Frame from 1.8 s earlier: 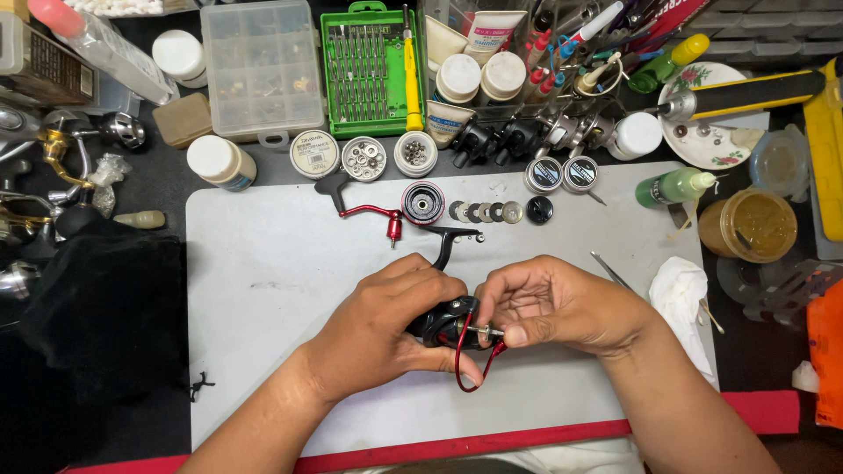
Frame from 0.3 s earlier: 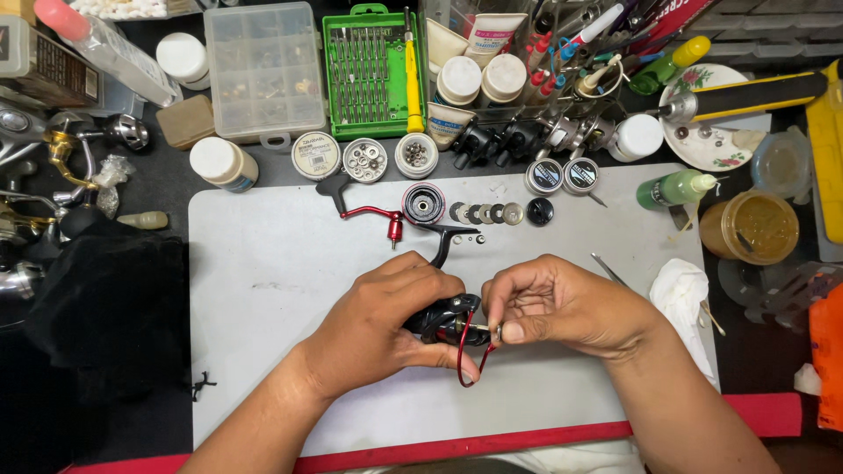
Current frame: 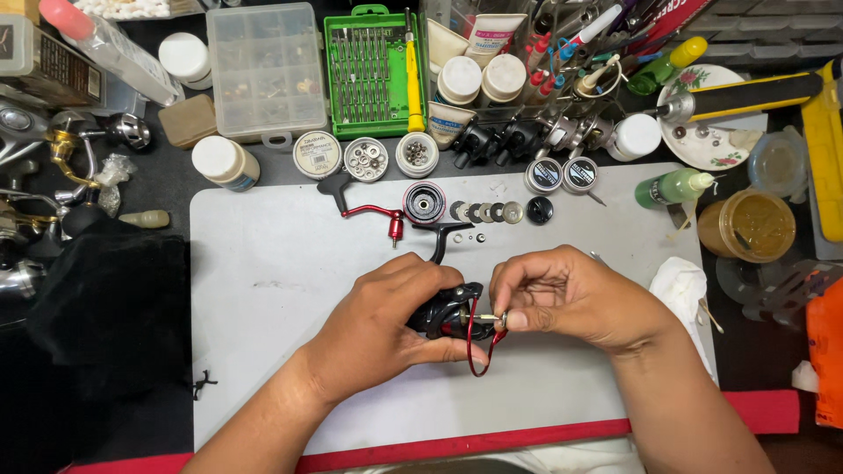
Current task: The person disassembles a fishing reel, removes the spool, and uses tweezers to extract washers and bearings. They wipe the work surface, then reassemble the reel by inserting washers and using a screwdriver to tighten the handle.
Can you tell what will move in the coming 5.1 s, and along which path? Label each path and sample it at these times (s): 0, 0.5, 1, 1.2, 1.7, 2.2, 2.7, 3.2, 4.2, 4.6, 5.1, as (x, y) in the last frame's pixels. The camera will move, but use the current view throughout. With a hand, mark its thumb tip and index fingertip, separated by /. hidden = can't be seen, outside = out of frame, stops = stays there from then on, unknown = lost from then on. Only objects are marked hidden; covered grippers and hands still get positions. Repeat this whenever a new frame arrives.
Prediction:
black and red fishing reel: (448, 312) (431, 300) (463, 358) (462, 359) (458, 337) (470, 322) (470, 322) (470, 322) (471, 319) (470, 344) (469, 342)
small metal gear with washer: (503, 320) (541, 306) (517, 256) (505, 267) (500, 272) (482, 282) (481, 278) (482, 277) (511, 237) stops
left hand: (479, 365)/(461, 291) (471, 333)/(435, 278) (486, 395)/(471, 347) (483, 398)/(468, 348) (477, 341)/(487, 324) (477, 296)/(472, 275) (473, 287)/(471, 282) (473, 283)/(477, 278) (477, 317)/(474, 301) (482, 340)/(475, 330) (482, 353)/(475, 328)
right hand: (509, 324)/(503, 316) (542, 310)/(543, 304) (522, 260)/(517, 241) (514, 273)/(505, 255) (510, 276)/(500, 260) (492, 281)/(487, 266) (492, 276)/(475, 269) (492, 288)/(483, 268) (514, 250)/(508, 232) (513, 248)/(507, 233) (516, 242)/(511, 230)

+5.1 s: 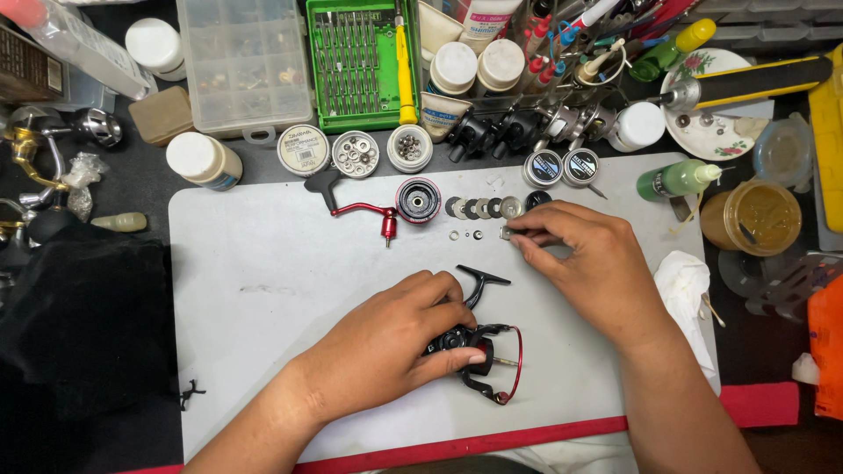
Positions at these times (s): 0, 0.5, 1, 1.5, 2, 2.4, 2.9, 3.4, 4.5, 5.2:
black and red fishing reel: (468, 348) (475, 354) (466, 347) (464, 340) (462, 327) (403, 311) (330, 272) (316, 262) (302, 247) (285, 262)
left hand: (481, 360)/(473, 332) (457, 383)/(477, 330) (473, 386)/(476, 329) (475, 375)/(482, 327) (481, 348)/(487, 297) (435, 324)/(427, 276) (372, 283)/(357, 230) (358, 275)/(344, 220) (343, 252)/(331, 208) (310, 288)/(338, 216)
right hand: (514, 241)/(509, 228) (504, 238)/(492, 231) (498, 241)/(488, 235) (508, 226)/(525, 231) (502, 333)/(492, 296) (504, 247)/(492, 222) outside outside outside (433, 26)/outside

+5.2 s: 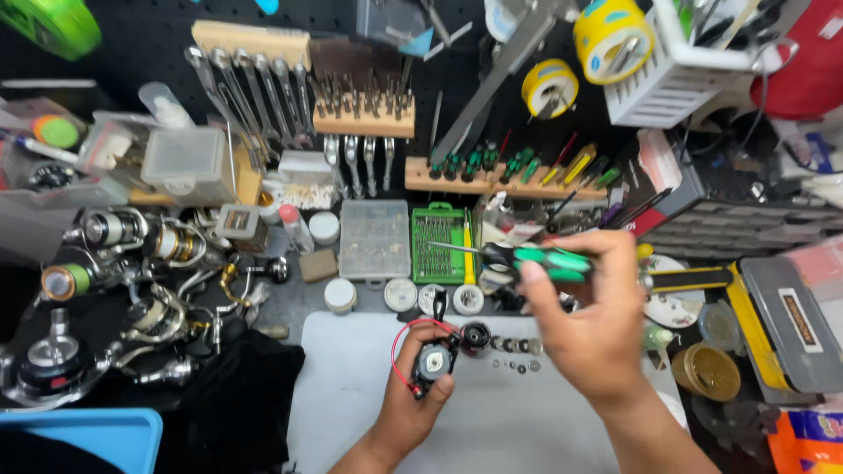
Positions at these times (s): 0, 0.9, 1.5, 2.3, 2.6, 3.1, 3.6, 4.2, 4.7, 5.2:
black and red fishing reel: (432, 361) (487, 460) (489, 455) (493, 453) (496, 453) (494, 449) (495, 448) (493, 443) stops
green and black screwdriver: (529, 259) outside outside outside outside outside outside outside outside outside
left hand: (448, 376)/(449, 338) (508, 471)/(498, 435) (497, 467)/(500, 429) (497, 459)/(502, 425) (496, 460)/(505, 429) (500, 457)/(501, 422) (500, 455)/(500, 420) (497, 452)/(498, 417) stops
right hand: (529, 270)/(562, 250) outside outside outside outside outside/(574, 465) outside outside outside outside/(578, 466)

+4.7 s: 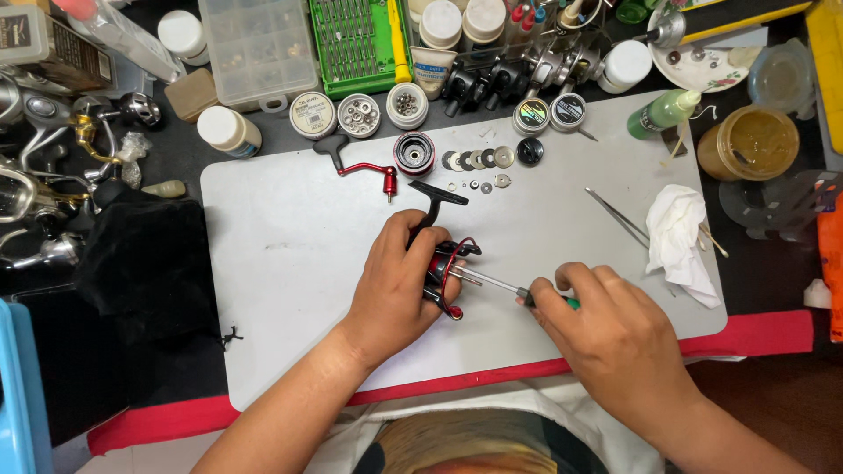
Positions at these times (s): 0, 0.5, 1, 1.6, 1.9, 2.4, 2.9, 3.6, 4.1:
black and red fishing reel: (443, 269) (442, 268) (440, 263) (411, 262) (407, 259) (408, 259) (407, 254) (400, 250) (392, 253)
green and black screwdriver: (531, 298) (540, 293) (546, 289) (541, 295) (541, 294) (536, 295) (529, 268) (505, 279) (525, 263)
tiny screw: hidden hidden hidden hidden hidden hidden hidden (455, 254) (476, 239)
left hand: (452, 279)/(446, 238) (454, 277)/(445, 238) (455, 275)/(442, 234) (447, 267)/(432, 237) (448, 259)/(426, 238) (449, 256)/(427, 240) (451, 256)/(427, 236) (452, 260)/(429, 233) (448, 266)/(430, 241)
right hand: (540, 298)/(542, 290) (534, 303)/(547, 281) (535, 304)/(553, 282) (531, 307)/(537, 293) (532, 305)/(540, 291) (525, 307)/(533, 295) (482, 270)/(484, 261) (465, 259)/(459, 259) (482, 242)/(481, 235)

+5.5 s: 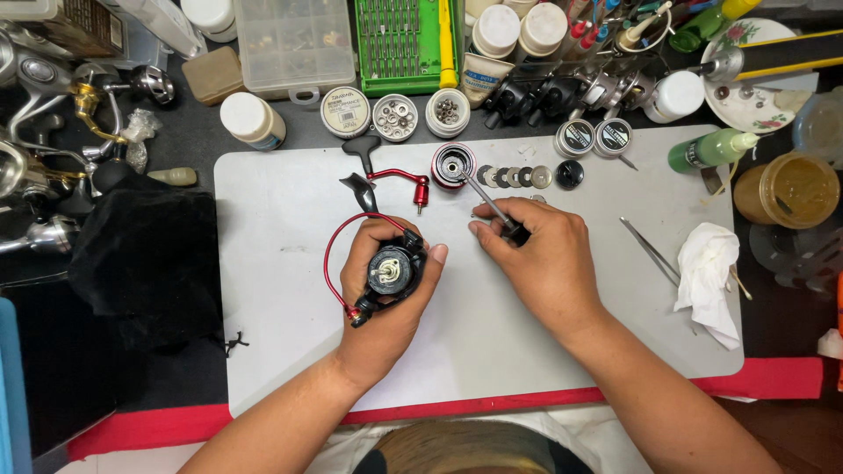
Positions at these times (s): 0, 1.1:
black and red fishing reel: (390, 271) (466, 302)
green and black screwdriver: (511, 229) (574, 368)
left hand: (442, 247)/(412, 244) (493, 299)/(489, 271)
right hand: (481, 227)/(477, 212) (573, 395)/(573, 358)

